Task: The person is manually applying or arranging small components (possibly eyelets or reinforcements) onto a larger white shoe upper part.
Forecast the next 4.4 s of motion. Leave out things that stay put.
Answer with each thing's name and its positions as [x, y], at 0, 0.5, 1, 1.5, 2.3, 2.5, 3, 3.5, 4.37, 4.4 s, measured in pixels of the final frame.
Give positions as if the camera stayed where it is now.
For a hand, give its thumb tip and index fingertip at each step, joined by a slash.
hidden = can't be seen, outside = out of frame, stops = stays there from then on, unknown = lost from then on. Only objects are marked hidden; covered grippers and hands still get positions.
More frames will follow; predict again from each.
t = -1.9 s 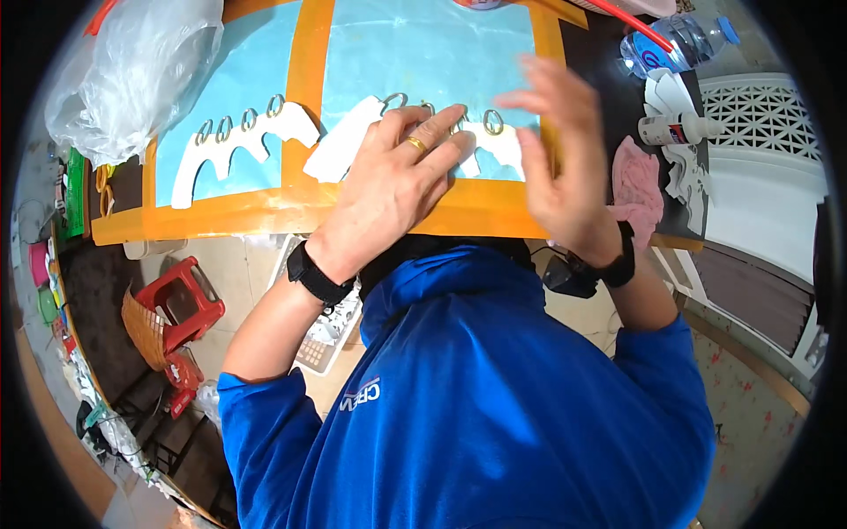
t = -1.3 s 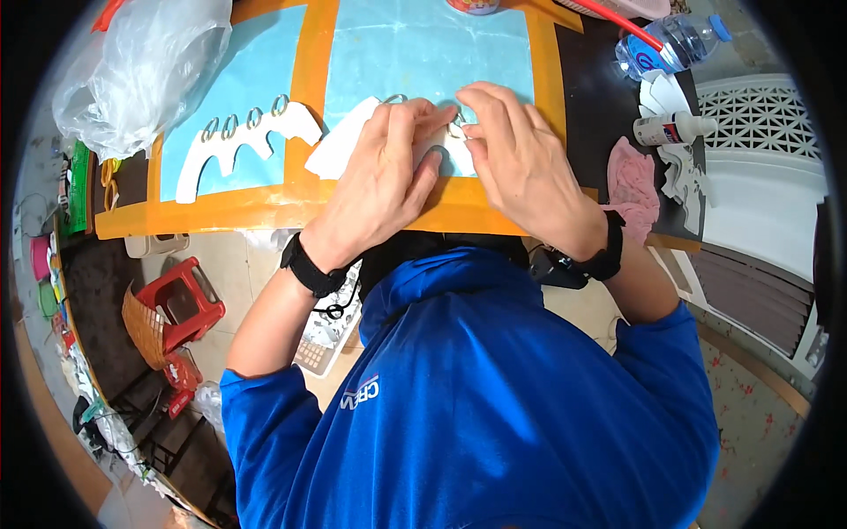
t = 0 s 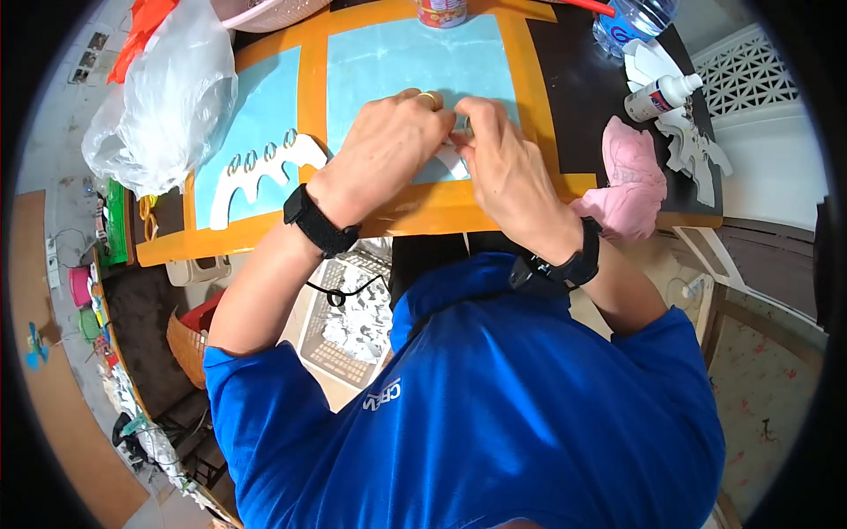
left hand: [434, 136]/[433, 132] [425, 150]/[432, 134] [432, 141]/[439, 122] [435, 132]/[444, 117] [432, 140]/[445, 127] [436, 138]/[444, 131] [427, 148]/[442, 125] [411, 154]/[435, 143] [420, 155]/[420, 139] [420, 154]/[419, 138]
right hand: [470, 148]/[461, 106] [460, 146]/[459, 129] [460, 155]/[460, 148] [463, 154]/[460, 142] [467, 153]/[458, 139] [469, 154]/[458, 141] [471, 155]/[462, 145] [471, 167]/[463, 155] [464, 173]/[459, 156] [464, 173]/[459, 157]

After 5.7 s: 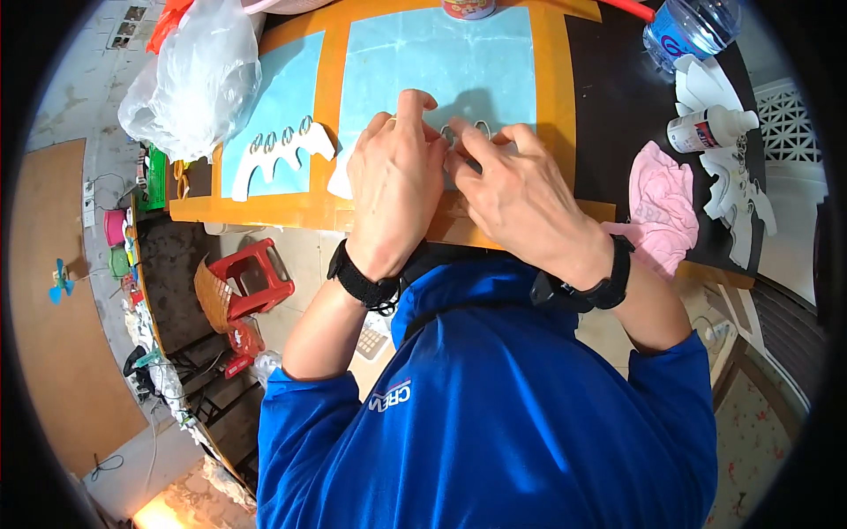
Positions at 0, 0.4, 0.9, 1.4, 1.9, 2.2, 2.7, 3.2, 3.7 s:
left hand: [437, 142]/[429, 109] [434, 143]/[421, 117] [426, 126]/[424, 111] [436, 146]/[427, 139] [436, 151]/[429, 144] [441, 149]/[429, 149] [445, 147]/[425, 144] [444, 139]/[420, 117] [436, 147]/[425, 142]

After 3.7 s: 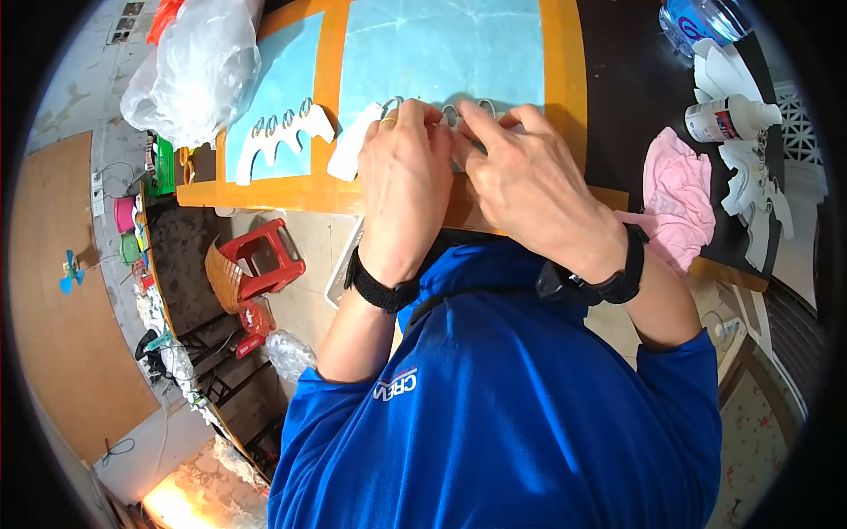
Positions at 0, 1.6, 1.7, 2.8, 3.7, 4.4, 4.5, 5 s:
left hand: [439, 128]/[428, 122] [438, 134]/[434, 117] [438, 135]/[435, 117] [439, 171]/[451, 131] [454, 173]/[473, 124] [437, 172]/[463, 123] [431, 172]/[456, 125] [442, 141]/[452, 122]
right hand: [472, 162]/[475, 159] [478, 165]/[478, 147] [478, 165]/[478, 146] [483, 165]/[472, 140] [514, 128]/[504, 102] [481, 123]/[462, 101] [478, 125]/[462, 104] [484, 124]/[474, 105]

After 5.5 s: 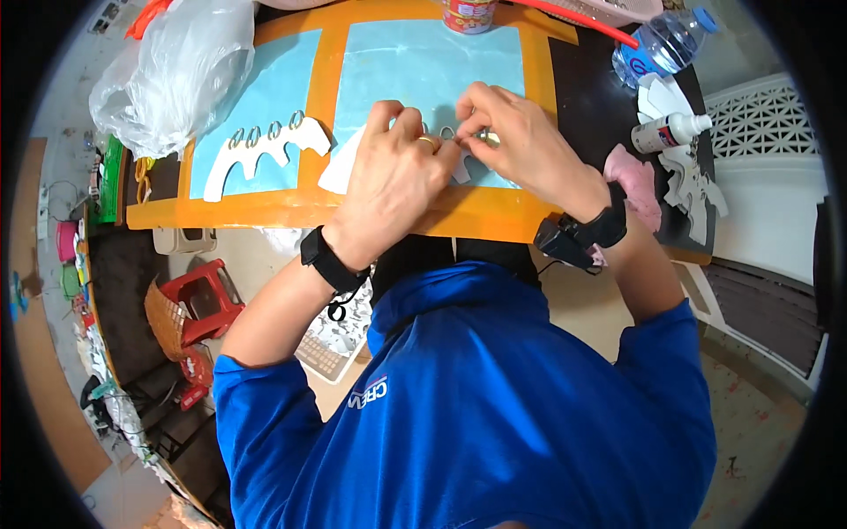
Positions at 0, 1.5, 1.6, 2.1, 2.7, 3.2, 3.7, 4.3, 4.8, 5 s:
left hand: [435, 163]/[430, 158] [439, 156]/[439, 141] [435, 154]/[440, 140] [438, 174]/[439, 155] [438, 196]/[446, 158] [443, 187]/[446, 151] [432, 199]/[444, 162] [432, 198]/[453, 158] [445, 203]/[460, 162] [449, 202]/[461, 161]
right hand: [469, 136]/[466, 115] [469, 145]/[457, 128] [468, 144]/[451, 128] [464, 160]/[458, 152] [484, 186]/[470, 171] [478, 196]/[462, 185] [478, 194]/[464, 181] [487, 191]/[471, 168] [503, 165]/[485, 141] [534, 134]/[532, 102]

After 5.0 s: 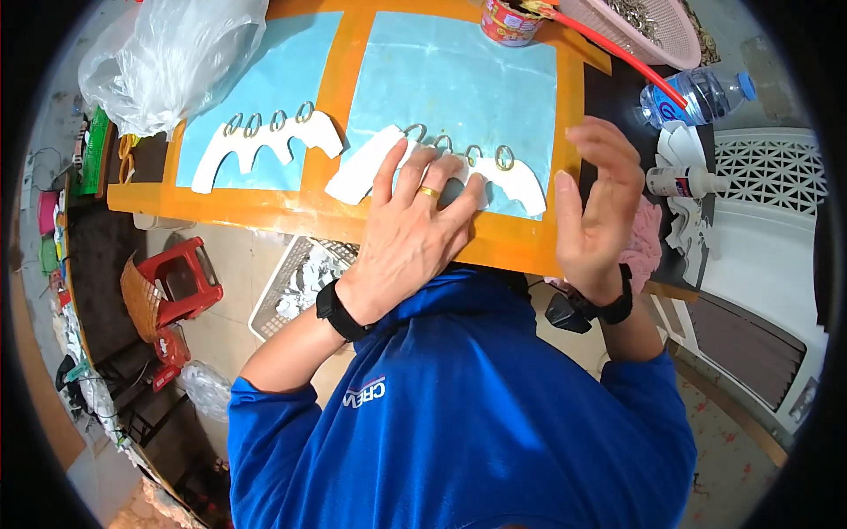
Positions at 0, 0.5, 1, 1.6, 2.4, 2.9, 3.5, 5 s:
left hand: [460, 220]/[481, 182] [468, 224]/[477, 186] [422, 204]/[440, 170] [472, 224]/[492, 188] [480, 222]/[496, 188] [477, 226]/[495, 191] [480, 224]/[497, 189] [482, 237]/[498, 191]
right hand: [564, 171]/[575, 144] [498, 193]/[477, 149] [505, 189]/[484, 152] [507, 146]/[506, 112] [500, 145]/[486, 122] [511, 136]/[499, 111] [501, 147]/[491, 125] [504, 177]/[487, 147]

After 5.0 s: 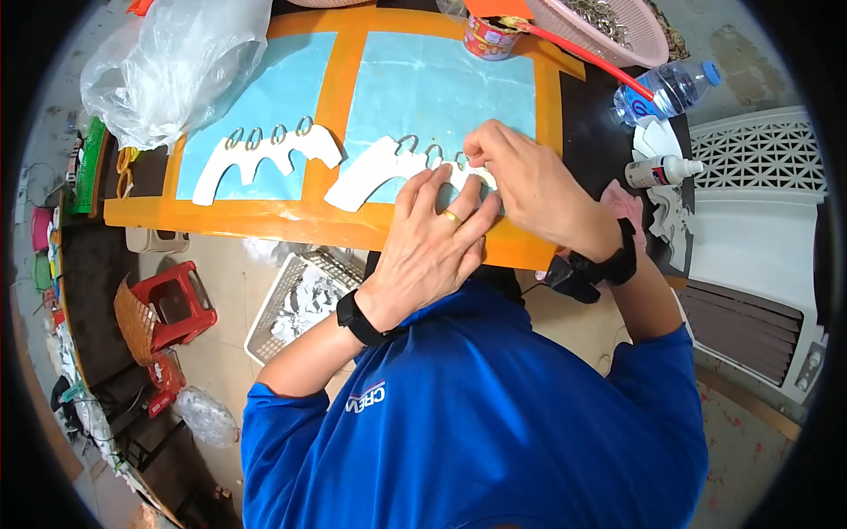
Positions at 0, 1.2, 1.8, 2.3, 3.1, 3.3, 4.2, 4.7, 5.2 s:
white scalloped shoe upper piece with metal loops: [426, 172] [423, 177] [427, 178] [425, 176] [433, 184] [433, 187] [433, 180] [435, 188] [435, 189]
left hand: [474, 238]/[487, 194] [447, 222]/[469, 202] [444, 178]/[446, 143] [452, 173]/[448, 148] [472, 231]/[479, 219] [467, 222]/[483, 217] [474, 203]/[491, 176] [480, 240]/[499, 218] [487, 237]/[498, 219]
right hand: [491, 180]/[473, 152] [478, 161]/[462, 145] [506, 172]/[505, 142] [503, 180]/[498, 148] [510, 180]/[501, 161] [509, 185]/[503, 161] [507, 190]/[503, 159] [516, 185]/[506, 164] [506, 179]/[503, 148]

